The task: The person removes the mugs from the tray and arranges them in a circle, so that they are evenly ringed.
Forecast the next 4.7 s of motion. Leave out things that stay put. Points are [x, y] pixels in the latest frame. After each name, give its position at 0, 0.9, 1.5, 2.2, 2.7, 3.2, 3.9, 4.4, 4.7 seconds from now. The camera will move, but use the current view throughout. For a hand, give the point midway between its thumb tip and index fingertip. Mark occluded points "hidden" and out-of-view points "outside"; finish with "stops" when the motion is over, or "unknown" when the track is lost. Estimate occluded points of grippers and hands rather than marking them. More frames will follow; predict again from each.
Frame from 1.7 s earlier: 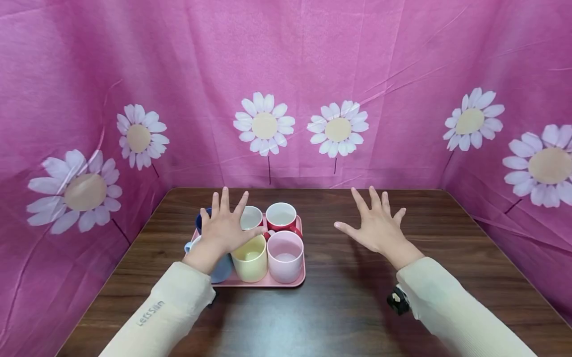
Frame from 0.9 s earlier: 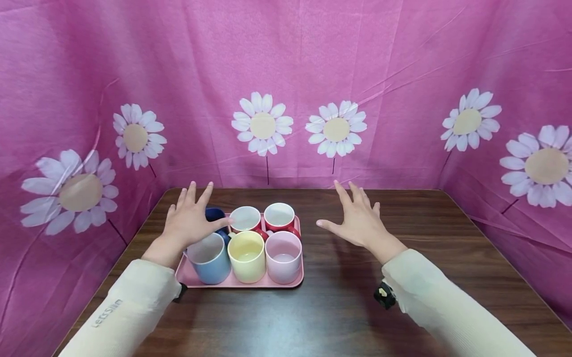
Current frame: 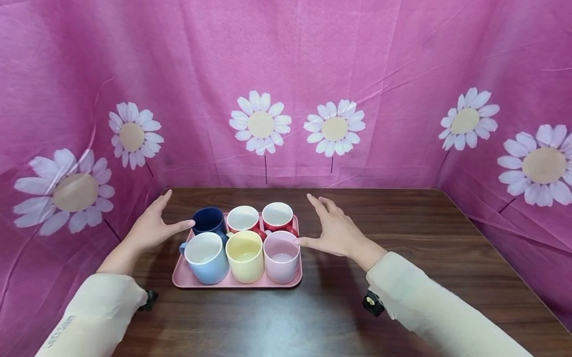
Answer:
pink mug: [282, 256] [282, 256] [282, 256] [282, 255] [282, 256] [290, 251] [320, 253] [342, 248] [347, 241]
left hand: [183, 207] [173, 232] [180, 249] [184, 258] stops
right hand: [308, 218] [295, 244] [289, 251] [285, 252] [286, 253] [294, 248] [327, 250] [349, 245] [354, 238]

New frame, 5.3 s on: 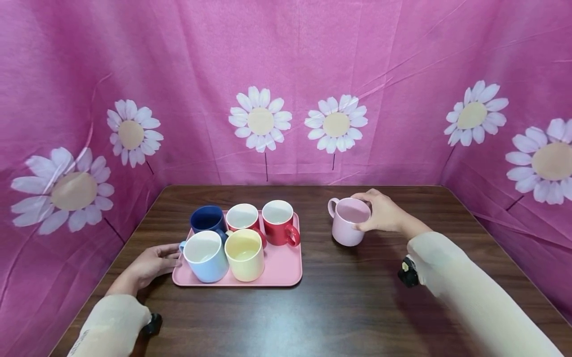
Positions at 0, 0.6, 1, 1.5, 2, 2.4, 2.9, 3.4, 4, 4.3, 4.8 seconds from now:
pink mug: [350, 221] [359, 206] stops
right hand: [360, 215] [369, 199] [373, 197] [376, 197] [374, 198] [377, 193] [368, 189] [327, 210] [286, 235] [269, 243] [254, 249]

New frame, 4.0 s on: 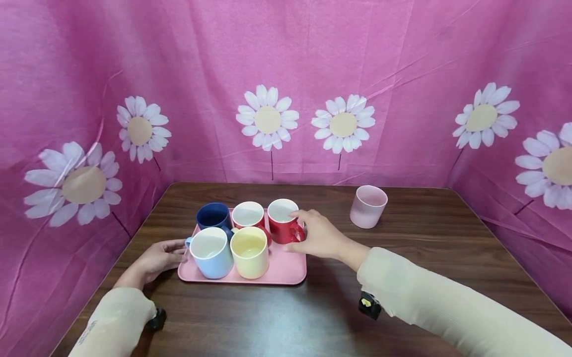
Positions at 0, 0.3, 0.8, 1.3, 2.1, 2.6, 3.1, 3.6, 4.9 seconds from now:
yellow mug: [250, 252] [250, 252] [250, 252] [249, 252] [252, 252] [263, 253] [287, 261] [321, 265] [400, 253]
right hand: [292, 234] [275, 241] [260, 247] [251, 249] [253, 249] [265, 250] [290, 259] [327, 262] [413, 248]

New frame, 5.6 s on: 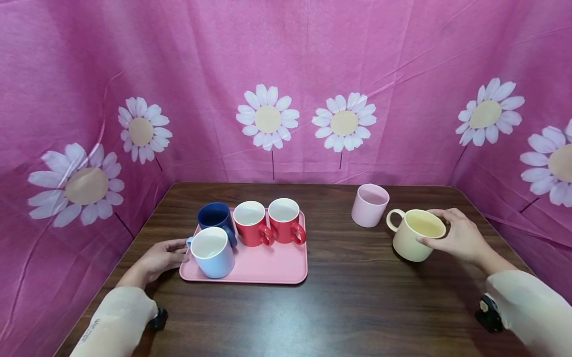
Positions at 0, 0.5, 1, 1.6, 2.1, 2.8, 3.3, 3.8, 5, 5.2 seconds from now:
yellow mug: [418, 235] [413, 225] [408, 221] [401, 217] stops
right hand: [433, 228] [428, 218] [422, 213] [415, 212] [413, 210] [432, 191] [400, 180] [355, 186] [271, 218] [261, 223]

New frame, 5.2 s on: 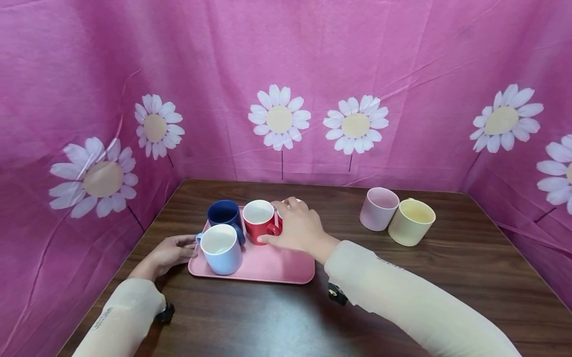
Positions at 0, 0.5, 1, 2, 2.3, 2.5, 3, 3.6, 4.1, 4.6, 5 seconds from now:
light blue mug: [221, 249] [221, 249] [221, 249] [220, 249] [220, 249] [220, 249] [222, 247] [235, 247] [259, 257] [288, 267] [316, 269]
right hand: [270, 222] [246, 235] [230, 242] [220, 244] [221, 244] [220, 244] [222, 244] [235, 243] [261, 252] [290, 263] [319, 266]

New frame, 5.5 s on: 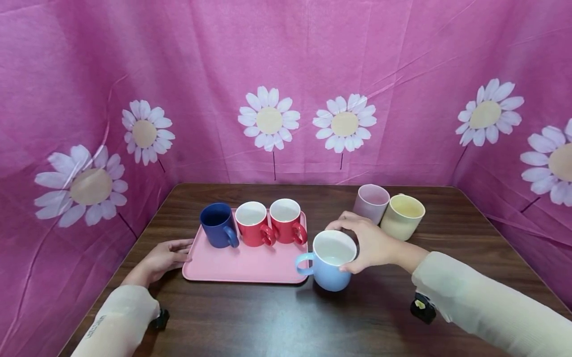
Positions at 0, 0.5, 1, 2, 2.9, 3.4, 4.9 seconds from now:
light blue mug: [333, 260] [348, 243] [349, 228] [347, 217] stops
right hand: [339, 255] [355, 236] [356, 220] [356, 209] [355, 208] [358, 203] [310, 231]

